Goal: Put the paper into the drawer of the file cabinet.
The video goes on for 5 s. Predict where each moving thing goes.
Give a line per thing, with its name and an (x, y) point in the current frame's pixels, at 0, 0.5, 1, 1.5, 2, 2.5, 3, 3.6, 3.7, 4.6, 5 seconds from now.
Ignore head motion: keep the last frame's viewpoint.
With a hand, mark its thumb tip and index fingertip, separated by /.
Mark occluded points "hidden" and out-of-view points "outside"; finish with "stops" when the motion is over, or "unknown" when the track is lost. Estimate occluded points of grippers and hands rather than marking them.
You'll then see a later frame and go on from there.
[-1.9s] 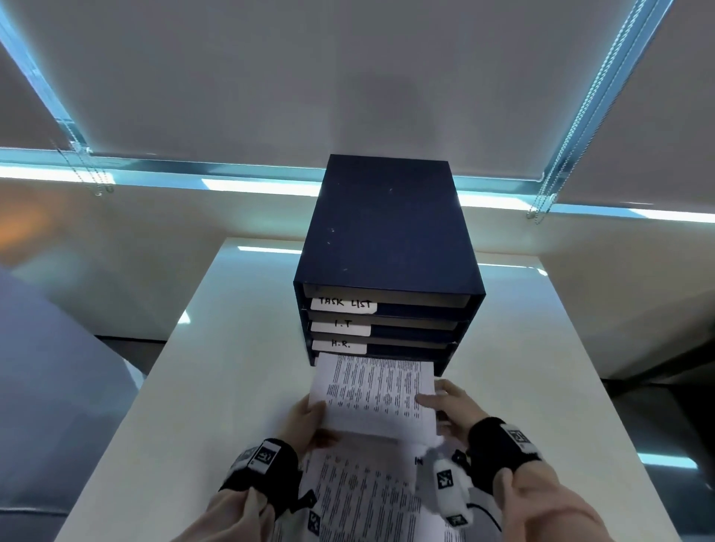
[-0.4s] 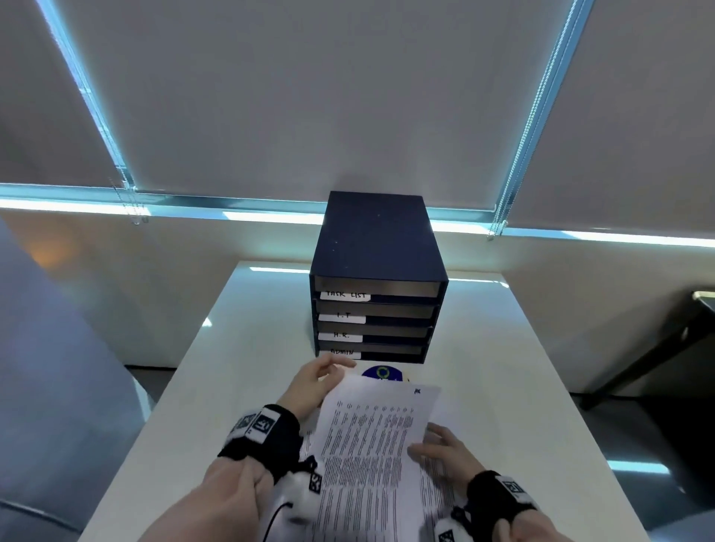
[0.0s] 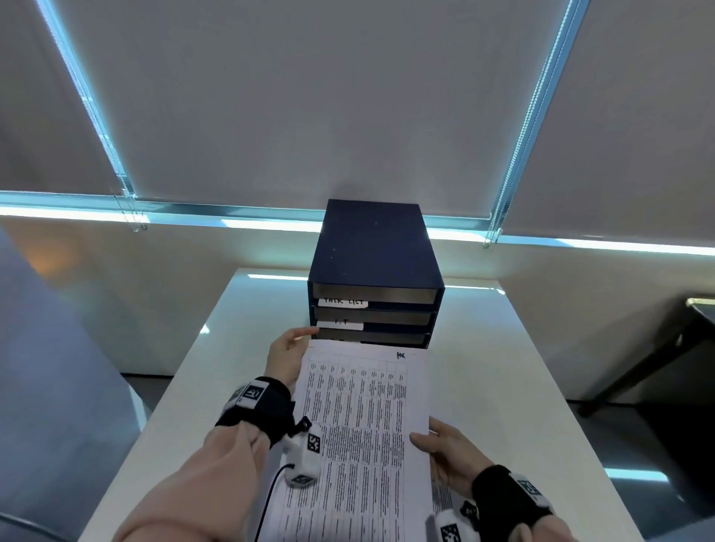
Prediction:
printed sheet marked HR: (357, 445) (356, 446) (364, 404) (384, 391) (373, 366) hidden hidden hidden hidden hidden hidden
printed sheet marked IT: hidden hidden hidden (388, 391) (388, 391) (388, 391) (394, 426) (375, 414) (374, 408) (380, 314) hidden
left hand: (306, 339)/(317, 334) (298, 357)/(309, 351) (324, 397)/(318, 391) (350, 399)/(353, 403) (334, 368)/(338, 370) (347, 400)/(349, 402) (361, 387)/(343, 375) (319, 351)/(331, 356) (315, 352)/(326, 356) (338, 358)/(336, 361) (338, 350)/(347, 345)
right hand: (410, 444)/(399, 426) (402, 463)/(408, 441) (414, 409)/(408, 397) (425, 386)/(434, 377) (414, 383)/(414, 380) (425, 398)/(416, 398) (431, 444)/(446, 435) (421, 431)/(412, 417) (416, 436)/(418, 422) (416, 366)/(417, 358) (409, 338)/(405, 330)

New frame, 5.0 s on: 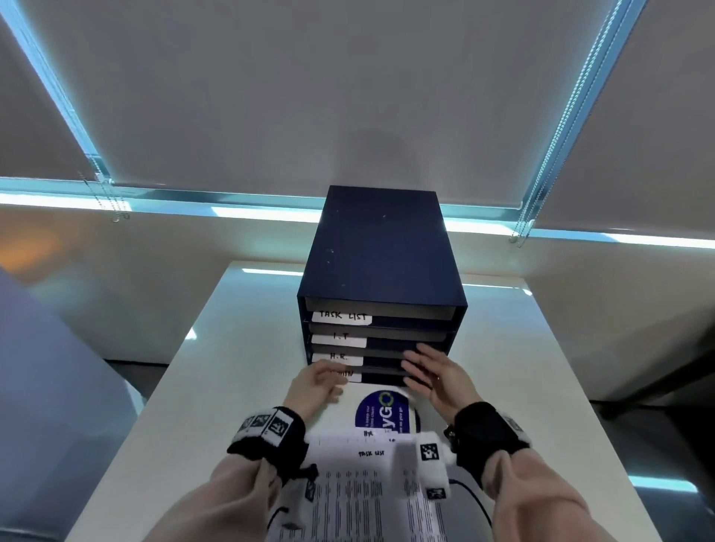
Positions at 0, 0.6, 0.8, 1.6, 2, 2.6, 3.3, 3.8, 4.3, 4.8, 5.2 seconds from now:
printed sheet marked Task List: (355, 500) outside (354, 536) (371, 474) (371, 400) (385, 369) hidden hidden hidden hidden hidden
printed sheet marked Admin: hidden hidden hidden (391, 530) (391, 530) (391, 530) (391, 530) (391, 530) (374, 498) (365, 476) (370, 507)
left hand: (335, 375)/(345, 370) (318, 462)/(313, 462) (305, 407)/(314, 409) (300, 351)/(315, 354) (321, 408)/(331, 405) (334, 387)/(343, 386) (349, 345)/(359, 346) (357, 478)/(345, 474) (344, 390)/(345, 406) (298, 365)/(303, 365) (311, 448)/(303, 438)
right hand: (420, 362)/(416, 350) (412, 540)/(424, 511) outside/(403, 529) (436, 478)/(422, 452) (433, 415)/(418, 396) (440, 361)/(431, 348) (414, 329)/(406, 321) (429, 516)/(425, 495) (424, 484)/(428, 471) (425, 502)/(412, 478) (430, 532)/(427, 515)

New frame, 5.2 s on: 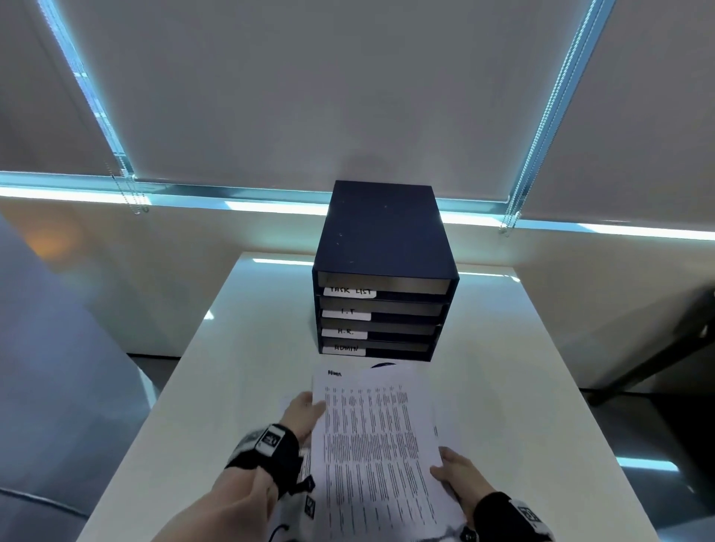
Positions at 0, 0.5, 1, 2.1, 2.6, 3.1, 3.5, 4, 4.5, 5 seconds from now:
printed sheet marked Admin: (377, 449) (373, 377) hidden hidden hidden hidden hidden hidden hidden hidden
printed sheet marked HR: (343, 509) (343, 509) (343, 509) (370, 418) (368, 420) (382, 380) (376, 356) hidden hidden hidden
printed sheet marked IT: hidden hidden hidden hidden hidden (389, 457) (389, 457) (389, 457) (389, 457) (380, 405)
left hand: (324, 402)/(317, 397) (331, 402)/(339, 400) (339, 351)/(341, 348) (326, 334)/(325, 331) (311, 349)/(323, 349) (335, 387)/(338, 390) (333, 367)/(338, 366) (328, 376)/(336, 374) (369, 438)/(364, 430) (329, 345)/(337, 349)
right hand: (428, 470)/(426, 458) (415, 386)/(412, 374) (408, 355)/(404, 349) (415, 431)/(418, 415) (413, 441)/(415, 417) (424, 392)/(423, 385) (412, 383)/(427, 381) (423, 369)/(414, 364) (430, 450)/(432, 429) (432, 427)/(425, 416)

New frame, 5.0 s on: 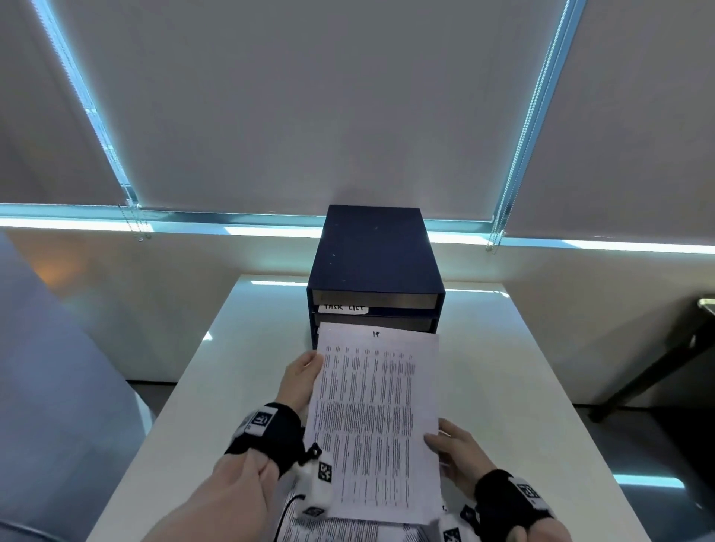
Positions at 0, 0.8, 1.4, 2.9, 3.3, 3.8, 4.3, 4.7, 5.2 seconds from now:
printed sheet marked IT: (374, 419) (379, 416) (374, 369) hidden hidden hidden hidden hidden hidden
printed sheet marked Task List: (352, 532) (352, 532) (352, 532) (357, 451) (363, 440) (373, 378) (371, 331) hidden hidden
left hand: (323, 359)/(331, 363) (321, 371)/(326, 369) (335, 383)/(342, 381) (319, 376)/(321, 380) (306, 369)/(319, 366) (321, 338)/(328, 342) (329, 356)/(335, 351) (334, 312)/(334, 301) (343, 523)/(330, 488)
right hand: (425, 438)/(418, 429) (430, 438)/(419, 423) (411, 396)/(424, 396) (403, 439)/(421, 426) (412, 443)/(401, 424) (422, 380)/(417, 367) (411, 354)/(416, 350) (403, 306)/(401, 296) (413, 498)/(413, 486)

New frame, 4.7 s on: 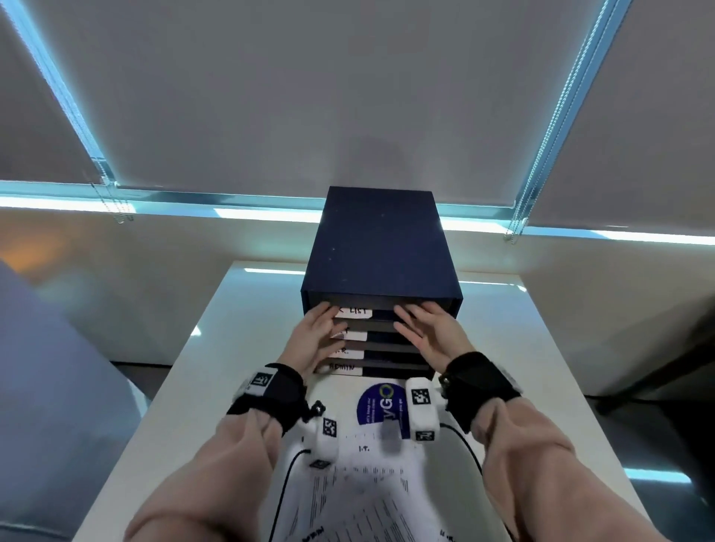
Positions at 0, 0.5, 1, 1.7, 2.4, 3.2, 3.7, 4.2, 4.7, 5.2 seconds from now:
printed sheet marked Admin: (363, 523) (363, 523) (371, 512) (373, 476) (372, 417) hidden hidden hidden hidden hidden
printed sheet marked H.R.: hidden hidden hidden hidden (374, 533) (374, 533) (374, 533) outside (356, 479) (361, 479)
left hand: (331, 319)/(332, 305) outside/(325, 516) (350, 438)/(347, 435) (304, 396)/(319, 398) (329, 431)/(336, 434) (341, 435)/(337, 441) outside/(356, 522) (330, 500)/(341, 478) (294, 457)/(299, 435) (299, 464)/(303, 443)
right hand: (412, 313)/(410, 301) (418, 527)/(418, 513) (414, 504)/(408, 488) (418, 469)/(412, 452) (408, 416)/(416, 404) (408, 407)/(397, 402) (429, 493)/(420, 480) (435, 465)/(431, 459) (421, 446)/(418, 430) (417, 491)/(408, 479)

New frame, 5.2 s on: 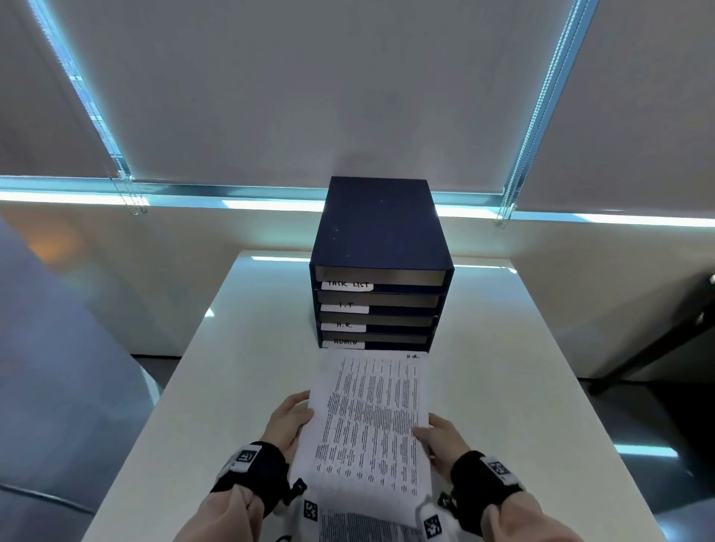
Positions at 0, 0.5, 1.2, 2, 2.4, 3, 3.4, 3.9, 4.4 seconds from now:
printed sheet marked H.R.: (366, 427) (374, 362) hidden hidden hidden hidden hidden hidden hidden
printed sheet marked I.T.: (363, 529) (363, 529) (363, 529) (371, 437) (354, 471) (369, 418) (369, 408) (384, 333) hidden
left hand: (311, 416)/(314, 400) (332, 383)/(336, 385) (344, 401)/(337, 395) (313, 364)/(327, 371) (316, 392)/(307, 404) (308, 341)/(323, 341) (304, 336)/(314, 339) (341, 357)/(344, 353) (343, 317)/(342, 309)
right hand: (416, 437)/(408, 429) (417, 351)/(413, 342) (410, 328)/(405, 319) (418, 448)/(408, 433) (416, 459)/(419, 447) (403, 437)/(399, 426) (421, 428)/(410, 413) (426, 334)/(421, 325) (408, 319)/(410, 310)

